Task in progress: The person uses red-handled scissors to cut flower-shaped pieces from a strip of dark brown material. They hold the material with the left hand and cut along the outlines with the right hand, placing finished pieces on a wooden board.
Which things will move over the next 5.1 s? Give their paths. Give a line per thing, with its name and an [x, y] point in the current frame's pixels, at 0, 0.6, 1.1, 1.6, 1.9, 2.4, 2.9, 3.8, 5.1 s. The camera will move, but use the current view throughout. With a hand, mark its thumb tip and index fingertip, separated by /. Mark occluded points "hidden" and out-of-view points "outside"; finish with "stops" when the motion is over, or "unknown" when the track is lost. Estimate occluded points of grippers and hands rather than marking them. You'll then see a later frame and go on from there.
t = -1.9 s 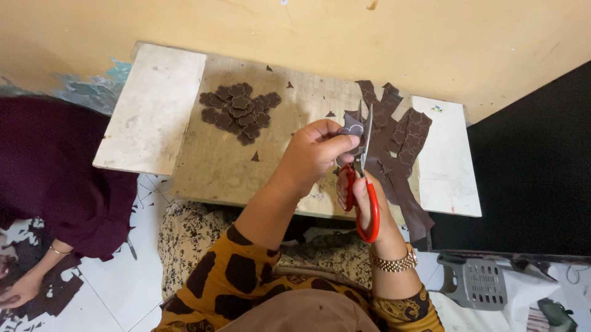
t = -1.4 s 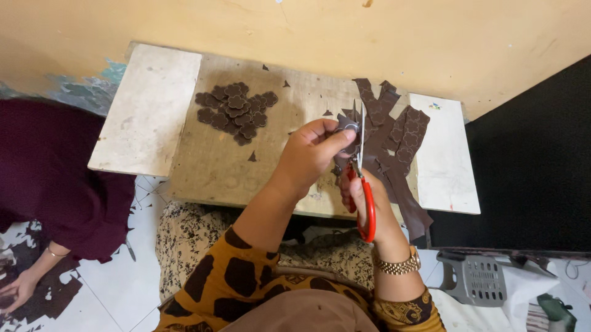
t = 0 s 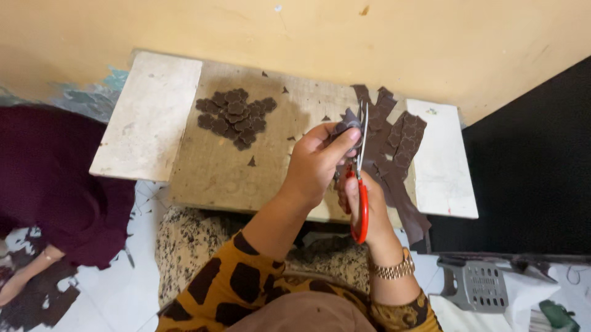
red-handled scissors: [357, 173] [356, 177] [355, 178] [355, 177] [356, 179] [352, 181] [357, 179] [349, 183] [352, 184]
dark brown flower-shaped piece: [347, 127] [343, 133] [343, 134] [342, 134] [336, 134] [329, 136] [338, 134] [333, 125] [333, 129]
left hand: [354, 137]/[353, 135] [347, 137]/[349, 139] [348, 136]/[349, 140] [349, 135]/[350, 140] [344, 136]/[345, 138] [336, 138]/[336, 141] [344, 142]/[344, 148] [333, 130]/[337, 132] [335, 137]/[338, 140]
right hand: [352, 180]/[339, 184] [352, 183]/[344, 196] [351, 187]/[338, 191] [351, 183]/[339, 191] [352, 185]/[344, 197] [347, 190]/[346, 204] [356, 186]/[343, 196] [343, 188]/[339, 204] [347, 193]/[344, 205]

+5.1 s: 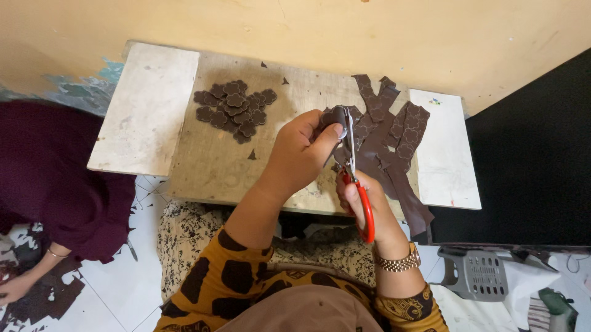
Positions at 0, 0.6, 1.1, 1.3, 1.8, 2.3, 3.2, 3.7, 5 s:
red-handled scissors: [354, 177] [353, 173] [356, 170] [356, 171] [357, 165] [356, 169] [347, 165] [346, 171] [389, 87]
dark brown flower-shaped piece: [334, 121] [337, 127] [344, 130] [345, 130] [346, 130] [342, 132] [307, 132] [258, 123] hidden
dark brown square piece with flower outline: hidden hidden hidden hidden hidden hidden [293, 176] [293, 176] [323, 107]
left hand: [337, 129]/[340, 133] [338, 130]/[338, 125] [346, 130]/[343, 126] [346, 132]/[341, 129] [346, 129]/[337, 131] [339, 131]/[334, 131] [310, 129]/[314, 120] [270, 125]/[257, 112] [315, 118]/[319, 116]
right hand: [349, 186]/[346, 198] [354, 185]/[337, 198] [356, 182]/[338, 193] [359, 180]/[339, 191] [356, 168]/[341, 182] [360, 177]/[341, 192] [336, 169]/[335, 186] [336, 177]/[336, 191] [337, 101]/[354, 108]

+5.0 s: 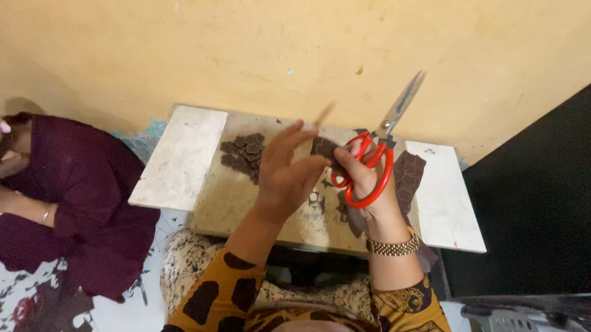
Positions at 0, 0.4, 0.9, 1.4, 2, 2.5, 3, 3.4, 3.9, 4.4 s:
red-handled scissors: [382, 136] [443, 142] [406, 158] [358, 175] [351, 180] [351, 184] [357, 186] stops
dark brown square piece with flower outline: [328, 152] [367, 123] [331, 127] [317, 124] [328, 137] [333, 138] [345, 141] [343, 142] stops
left hand: [320, 161]/[323, 158] [352, 139]/[367, 124] [332, 140]/[337, 136] [319, 135]/[321, 128] [332, 149]/[332, 144] [336, 146]/[333, 141] [344, 151]/[342, 151] [343, 150]/[341, 152] stops
right hand: [339, 148]/[354, 154] [381, 129]/[401, 139] [363, 162]/[371, 169] [334, 187]/[345, 192] [344, 191]/[337, 197] [349, 194]/[335, 201] [358, 195]/[339, 202] [354, 194]/[339, 205] [354, 192]/[338, 204] [354, 195]/[343, 212]

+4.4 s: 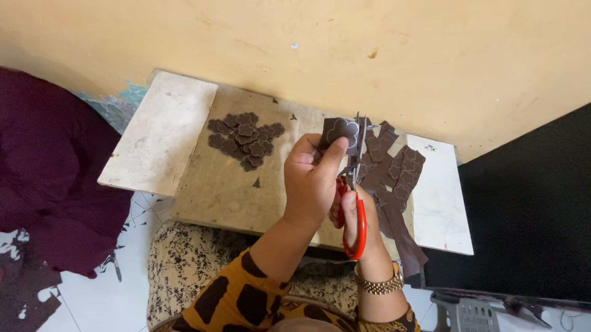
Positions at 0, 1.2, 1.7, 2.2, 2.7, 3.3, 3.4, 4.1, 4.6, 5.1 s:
dark brown square piece with flower outline: [343, 135] [344, 138] [347, 139] [346, 149] [347, 149] [346, 147] [343, 145] [339, 144] [335, 142] [337, 139]
left hand: [341, 142]/[338, 145] [350, 146]/[344, 147] [351, 149]/[347, 150] [348, 153]/[346, 149] [349, 151]/[349, 147] [347, 148]/[345, 146] [345, 146]/[344, 142] [345, 148]/[343, 145] [342, 145]/[341, 141] [339, 151]/[339, 138]
right hand: [352, 191]/[337, 206] [357, 200]/[342, 209] [361, 204]/[341, 204] [360, 206]/[338, 211] [363, 198]/[341, 211] [354, 193]/[341, 210] [352, 193]/[341, 208] [356, 197]/[341, 209] [352, 198]/[341, 218] [355, 194]/[335, 210]

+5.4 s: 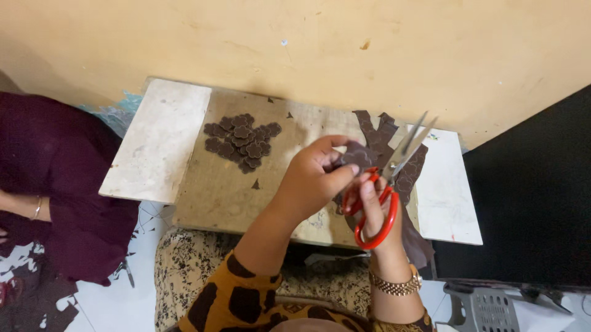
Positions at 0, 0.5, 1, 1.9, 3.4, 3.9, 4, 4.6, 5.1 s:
red-handled scissors: [388, 175] [427, 149] [418, 152] [355, 181] [358, 187] [359, 187] [358, 187] [357, 186] [346, 179]
dark brown square piece with flower outline: [356, 159] [375, 141] [360, 147] [340, 133] [347, 138] [355, 135] [355, 134] [356, 134] [340, 128]
left hand: [351, 170]/[354, 147] [352, 158]/[342, 172] [356, 158]/[361, 155] [338, 145]/[336, 136] [343, 151]/[349, 142] [348, 150]/[348, 143] [348, 149]/[347, 143] [351, 148]/[352, 144] [337, 141]/[335, 133]
right hand: [369, 183]/[355, 187] [390, 148]/[387, 149] [373, 156]/[368, 161] [340, 192]/[333, 192] [357, 201]/[336, 198] [356, 204]/[340, 201] [353, 205]/[339, 201] [355, 197]/[337, 199] [342, 193]/[332, 196]

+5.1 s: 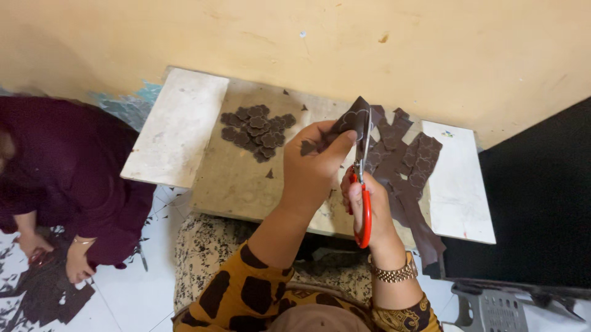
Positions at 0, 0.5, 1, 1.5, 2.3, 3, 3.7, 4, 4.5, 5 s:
red-handled scissors: [358, 172] [304, 156] [253, 156] [239, 154] [265, 155] [264, 164] [291, 155] [295, 160] [312, 160] [330, 158]
dark brown square piece with flower outline: [355, 120] [277, 104] [211, 100] [191, 102] [230, 102] [235, 113] [268, 99] [274, 102] [297, 100] [319, 105]
left hand: [351, 133]/[350, 125] [277, 117]/[274, 107] [214, 114]/[211, 111] [194, 114]/[193, 112] [232, 116]/[229, 104] [237, 120]/[234, 121] [268, 112]/[269, 114] [276, 114]/[277, 122] [295, 113]/[298, 112] [317, 115]/[319, 118]
right hand: [354, 185]/[344, 188] [302, 172]/[295, 181] [254, 172]/[242, 176] [239, 167]/[238, 184] [267, 166]/[260, 187] [265, 180]/[255, 188] [292, 167]/[276, 184] [295, 175]/[281, 192] [311, 173]/[296, 179] [335, 167]/[314, 181]

